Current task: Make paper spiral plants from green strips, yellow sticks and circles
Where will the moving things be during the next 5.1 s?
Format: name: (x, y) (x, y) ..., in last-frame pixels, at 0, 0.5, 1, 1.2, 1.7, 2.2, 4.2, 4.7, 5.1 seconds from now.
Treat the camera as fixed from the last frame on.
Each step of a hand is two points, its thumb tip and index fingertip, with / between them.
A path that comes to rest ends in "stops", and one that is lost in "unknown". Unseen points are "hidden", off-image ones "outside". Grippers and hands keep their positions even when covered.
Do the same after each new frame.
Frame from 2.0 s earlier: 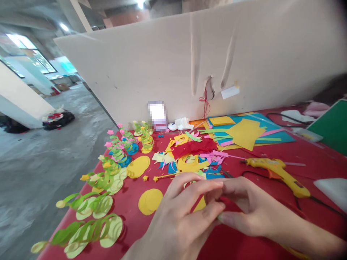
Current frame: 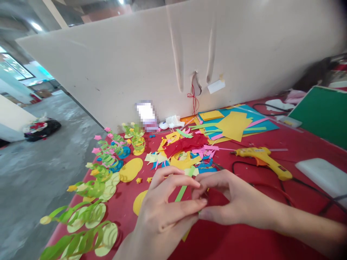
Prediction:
curled green paper strip: (199, 212) (198, 211) (202, 202) (199, 194) (199, 192) (201, 187) (185, 195) (184, 193) (183, 191)
left hand: (196, 204)/(208, 207) (193, 199)/(206, 205) (193, 201)/(204, 199) (190, 202)/(198, 201) (191, 197)/(194, 201) (198, 201)/(199, 198) (182, 182)/(191, 173) unknown
right hand: (198, 216)/(198, 209) (197, 215)/(197, 207) (200, 203)/(198, 199) (199, 198)/(197, 195) (199, 191)/(198, 190) (202, 181)/(200, 180) (152, 109)/(156, 106) (157, 119)/(158, 117) (157, 121)/(159, 119)

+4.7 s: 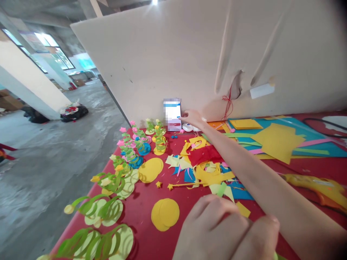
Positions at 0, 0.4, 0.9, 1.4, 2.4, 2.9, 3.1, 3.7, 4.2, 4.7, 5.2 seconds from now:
curled green paper strip: (269, 250) (265, 244) (259, 238) (265, 239) (282, 236) (276, 248) (264, 228) (274, 232) outside (273, 250) (296, 237)
right hand: (182, 119)/(183, 116) (183, 121)/(184, 119) (230, 179)/(223, 176) outside (284, 222)/(270, 208) (273, 227)/(270, 237) (279, 211)/(278, 220) (300, 230)/(268, 206) outside/(269, 253) (273, 244)/(273, 252) (289, 221)/(292, 231)

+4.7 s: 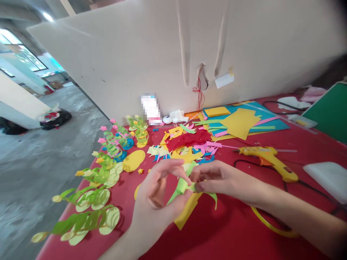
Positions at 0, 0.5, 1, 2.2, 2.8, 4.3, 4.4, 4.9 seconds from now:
curled green paper strip: (190, 187) (210, 180) (190, 179) (197, 193) (198, 193) (214, 207) (207, 212) (206, 205)
left hand: (186, 188)/(184, 164) (189, 189)/(185, 164) (178, 178)/(185, 178) (181, 183)/(189, 178) (178, 181)/(185, 174) (180, 184)/(192, 179) (180, 182)/(190, 177) (174, 174)/(182, 171)
right hand: (195, 186)/(196, 191) (209, 172)/(208, 176) (206, 178)/(210, 184) (199, 187)/(195, 193) (203, 191)/(197, 193) (201, 186)/(204, 198) (201, 186)/(205, 198) (203, 185)/(206, 196)

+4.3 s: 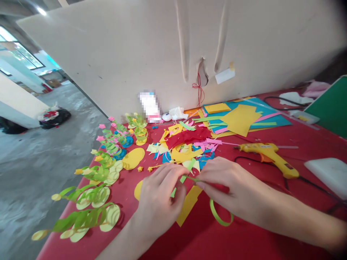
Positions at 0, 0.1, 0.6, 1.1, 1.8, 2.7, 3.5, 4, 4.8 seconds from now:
curled green paper strip: (214, 205) (207, 209) (206, 203) (209, 196) (215, 191) (197, 180) (197, 189) (199, 186) (205, 189)
left hand: (180, 182)/(191, 176) (180, 180)/(189, 175) (173, 172)/(181, 169) (165, 167)/(172, 164) (157, 163)/(165, 160) (187, 185)/(194, 182) (197, 192)/(199, 182) (174, 179)/(186, 174) (192, 190)/(201, 181)
right hand: (200, 183)/(204, 196) (201, 184)/(205, 195) (203, 183)/(206, 193) (208, 178)/(205, 187) (215, 174)/(210, 179) (199, 186)/(194, 179) (200, 185)/(196, 185) (201, 177)/(200, 180) (202, 178)/(198, 181)

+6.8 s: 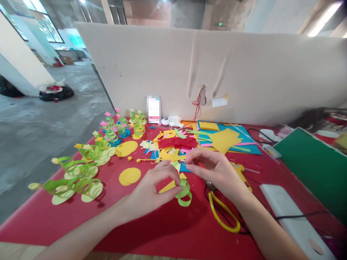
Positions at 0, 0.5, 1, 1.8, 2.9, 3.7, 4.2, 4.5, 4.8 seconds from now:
curled green paper strip: (184, 193) (182, 197) (189, 166) (228, 125) (191, 161) (175, 174) (191, 165) (201, 153) (198, 154)
left hand: (181, 187)/(180, 188) (186, 177)/(189, 171) (176, 173)/(175, 174) (162, 163)/(162, 154) (178, 162)/(184, 165) (179, 162)/(181, 159) (172, 157)/(177, 155) (188, 183)/(195, 172) (187, 178)/(187, 176)
right hand: (187, 168)/(186, 167) (190, 173)/(189, 175) (220, 145)/(218, 143) (244, 127)/(242, 128) (204, 150)/(203, 149) (183, 164)/(182, 163) (196, 151)/(195, 154) (208, 142)/(209, 146) (206, 145)/(207, 149)

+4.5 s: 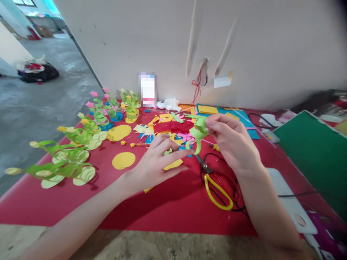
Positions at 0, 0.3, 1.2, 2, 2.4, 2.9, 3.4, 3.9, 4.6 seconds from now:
curled green paper strip: (199, 134) (195, 136) (191, 146) (189, 145) (168, 163) (169, 162) (171, 156) (167, 159) (169, 160)
yellow stick with star tip: (143, 144) (143, 144) (143, 144) (143, 144) (143, 144) (151, 138) (159, 131) (169, 122) (157, 127)
left hand: (183, 166)/(191, 155) (182, 162)/(182, 159) (175, 148)/(174, 150) (158, 132)/(164, 130) (140, 127)/(144, 127) (150, 140)/(152, 134) (157, 140)/(167, 142) (162, 131)/(168, 131) (157, 129)/(161, 129)
right hand: (208, 121)/(208, 126) (206, 125)/(207, 129) (198, 132)/(196, 137) (197, 133)/(194, 138) (172, 150)/(169, 153) (170, 154)/(169, 158) (169, 153)/(167, 158) (176, 141)/(174, 146) (172, 156)/(171, 159)

